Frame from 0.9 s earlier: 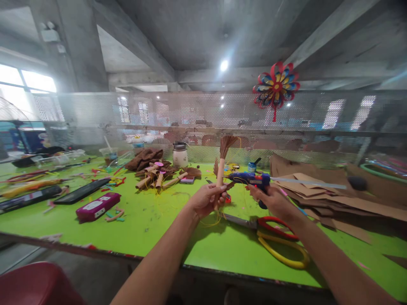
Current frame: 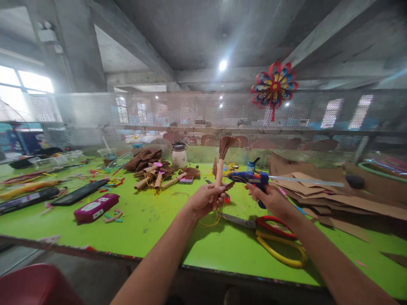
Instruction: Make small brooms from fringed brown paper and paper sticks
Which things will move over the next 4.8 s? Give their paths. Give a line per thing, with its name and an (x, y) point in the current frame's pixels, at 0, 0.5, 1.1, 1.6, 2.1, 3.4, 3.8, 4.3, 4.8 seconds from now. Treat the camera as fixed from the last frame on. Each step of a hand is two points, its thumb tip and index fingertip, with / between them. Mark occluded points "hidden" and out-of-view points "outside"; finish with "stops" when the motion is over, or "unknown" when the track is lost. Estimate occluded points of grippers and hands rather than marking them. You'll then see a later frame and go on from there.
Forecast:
right hand: (249, 186)/(256, 199) (249, 188)/(254, 199) (249, 187)/(247, 198) (248, 186)/(250, 198) unknown

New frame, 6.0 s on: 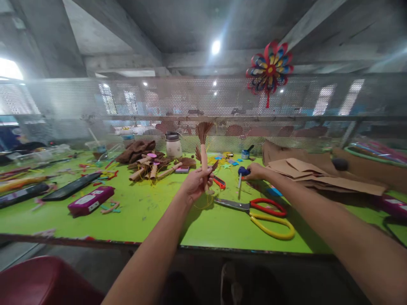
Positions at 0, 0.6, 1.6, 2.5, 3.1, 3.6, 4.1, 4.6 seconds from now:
brown paper broom with fringed fans: (203, 155) (207, 155) (224, 160) stops
blue hot glue gun: (244, 171) (258, 170) stops
left hand: (212, 171)/(212, 170) (217, 173)/(217, 172) (228, 178)/(224, 176) stops
right hand: (245, 179)/(249, 177) (219, 172)/(216, 172) (235, 167)/(234, 164) (232, 170)/(231, 168) (231, 172)/(231, 169) stops

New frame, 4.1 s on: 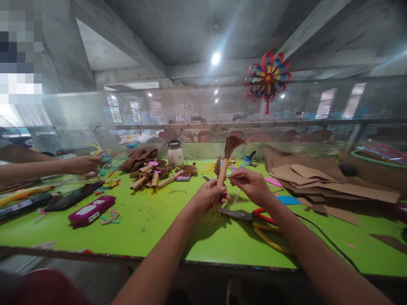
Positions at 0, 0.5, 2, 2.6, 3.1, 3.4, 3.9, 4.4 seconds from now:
brown paper broom with fringed fans: (223, 170) (223, 170) (221, 168) (221, 166) (214, 164) (215, 164) (213, 166) (201, 167)
left hand: (229, 188)/(224, 187) (230, 189)/(225, 187) (230, 186)/(224, 184) (231, 184)/(222, 184) (225, 180)/(217, 180) (225, 182)/(217, 182) (224, 182)/(216, 182) (212, 180)/(209, 181)
right hand: (232, 181)/(231, 180) (232, 181)/(231, 179) (230, 181)/(231, 178) (232, 179)/(231, 175) (229, 177)/(232, 186) (231, 175)/(231, 184) (225, 182)/(223, 185) (213, 197)/(216, 206)

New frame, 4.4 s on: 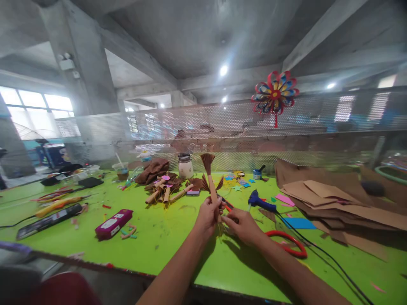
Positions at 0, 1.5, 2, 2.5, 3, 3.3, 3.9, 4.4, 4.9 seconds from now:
brown paper broom with fringed fans: (212, 186) (218, 182) (218, 181) (217, 181) (219, 183) (224, 184) (232, 186) stops
left hand: (223, 199)/(219, 199) (224, 195)/(226, 198) (224, 195)/(223, 197) (223, 194)/(223, 195) (225, 195)/(224, 196) (229, 197)/(228, 198) (235, 202)/(234, 202) (236, 203)/(236, 204) (236, 204)/(236, 205)
right hand: (224, 217)/(227, 226) (224, 222)/(229, 230) (224, 221)/(227, 227) (223, 218)/(230, 230) (229, 210)/(230, 218) (238, 202)/(233, 201) (239, 199)/(235, 197) (239, 198)/(238, 197) (238, 200)/(238, 199)

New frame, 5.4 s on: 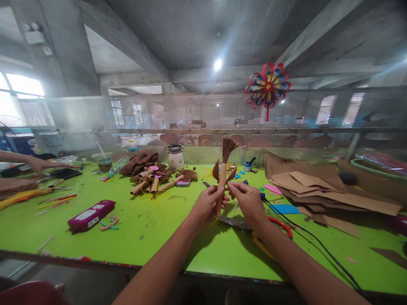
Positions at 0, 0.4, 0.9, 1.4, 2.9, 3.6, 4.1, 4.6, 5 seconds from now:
brown paper broom with fringed fans: (223, 175) (217, 175) (220, 176) (213, 177) (198, 169) (201, 171) (208, 173) stops
blue hot glue gun: (261, 196) (261, 196) (261, 196) (261, 196) (245, 189) (252, 168) (232, 181) stops
left hand: (226, 189)/(225, 192) (220, 186)/(221, 189) (224, 188)/(222, 189) (218, 187)/(214, 189) (203, 178)/(204, 179) (203, 182)/(206, 182) (209, 184)/(211, 187) (211, 185)/(212, 190) (212, 185)/(212, 190)
right hand: (230, 186)/(227, 185) (231, 185)/(230, 182) (230, 188)/(227, 183) (228, 190)/(224, 194) (253, 195)/(252, 192) (250, 170)/(247, 174) (234, 184)/(232, 195) stops

